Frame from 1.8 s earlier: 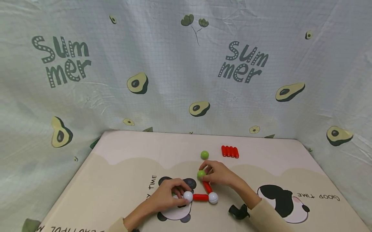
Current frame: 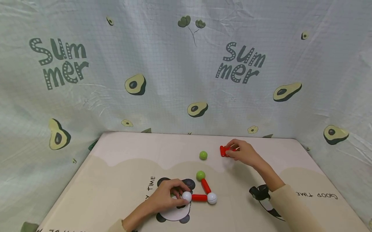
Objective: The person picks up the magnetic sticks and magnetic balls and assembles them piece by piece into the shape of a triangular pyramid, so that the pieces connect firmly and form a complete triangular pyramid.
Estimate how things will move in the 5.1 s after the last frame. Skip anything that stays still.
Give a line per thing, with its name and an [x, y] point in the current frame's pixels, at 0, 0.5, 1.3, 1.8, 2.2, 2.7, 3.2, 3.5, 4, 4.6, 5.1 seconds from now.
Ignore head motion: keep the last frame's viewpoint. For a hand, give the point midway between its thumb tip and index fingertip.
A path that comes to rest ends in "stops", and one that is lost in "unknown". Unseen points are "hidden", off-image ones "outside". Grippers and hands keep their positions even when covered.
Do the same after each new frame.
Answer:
red magnetic stick: [234, 152] [234, 152] [234, 153] [236, 152] [238, 154] [231, 154] [212, 165] [203, 173] [196, 184] stops
right hand: [224, 151] [234, 148] [232, 150] [233, 151] [234, 150] [227, 150] [209, 161] [201, 169] [194, 179] stops

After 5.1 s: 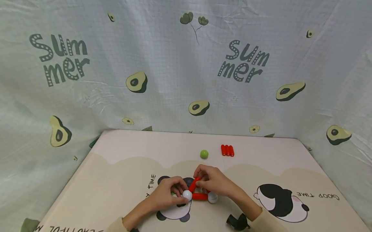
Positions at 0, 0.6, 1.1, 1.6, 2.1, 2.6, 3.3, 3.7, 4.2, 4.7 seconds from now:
right hand: [193, 180] [201, 176] [200, 176] [200, 177] [200, 177] [202, 176] [222, 151] [231, 143] [229, 146] [229, 149]

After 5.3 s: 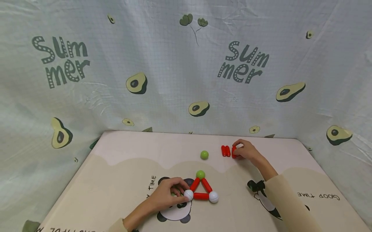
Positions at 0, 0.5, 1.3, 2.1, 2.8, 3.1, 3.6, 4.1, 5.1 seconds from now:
red magnetic stick: [234, 152] [236, 149] [218, 168] [208, 184] stops
right hand: [231, 149] [232, 147] [215, 167] [204, 182] [204, 183] [204, 183] [203, 183] [203, 182] [221, 157]

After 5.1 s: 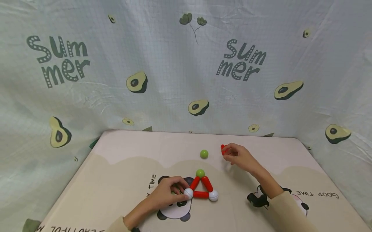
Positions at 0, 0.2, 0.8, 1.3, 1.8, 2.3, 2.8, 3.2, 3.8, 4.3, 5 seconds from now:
red magnetic stick: [226, 150] [226, 150] [226, 150] [228, 150] [230, 152] [230, 151] [227, 148] [218, 153] [207, 162] [204, 164] [202, 168]
right hand: [221, 154] [224, 149] [225, 145] [225, 148] [227, 149] [227, 148] [224, 145] [215, 150] [204, 159] [201, 163] [200, 168]

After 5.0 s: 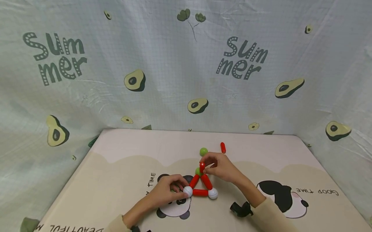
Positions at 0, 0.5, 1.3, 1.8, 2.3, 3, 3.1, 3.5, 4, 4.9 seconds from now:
red magnetic stick: [223, 148] [223, 148] [223, 148] [223, 148] [223, 148] [224, 151] [225, 151] [227, 152] [226, 152] [212, 159]
right hand: [200, 167] [198, 169] [199, 167] [217, 148] [220, 144] [220, 147] [221, 147] [223, 147] [223, 147] [211, 155]

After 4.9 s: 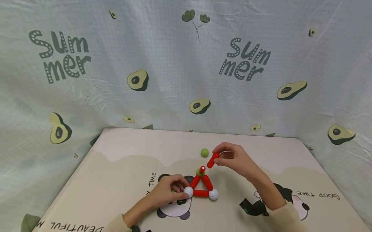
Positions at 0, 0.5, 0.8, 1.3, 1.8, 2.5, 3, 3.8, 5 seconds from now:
red magnetic stick: [213, 160] [200, 175] [197, 179] [195, 182] [193, 185] [192, 185] [192, 185] [195, 183] [195, 183]
right hand: [211, 157] [200, 171] [196, 176] [193, 180] [191, 183] [191, 183] [191, 180] [201, 166] [206, 150]

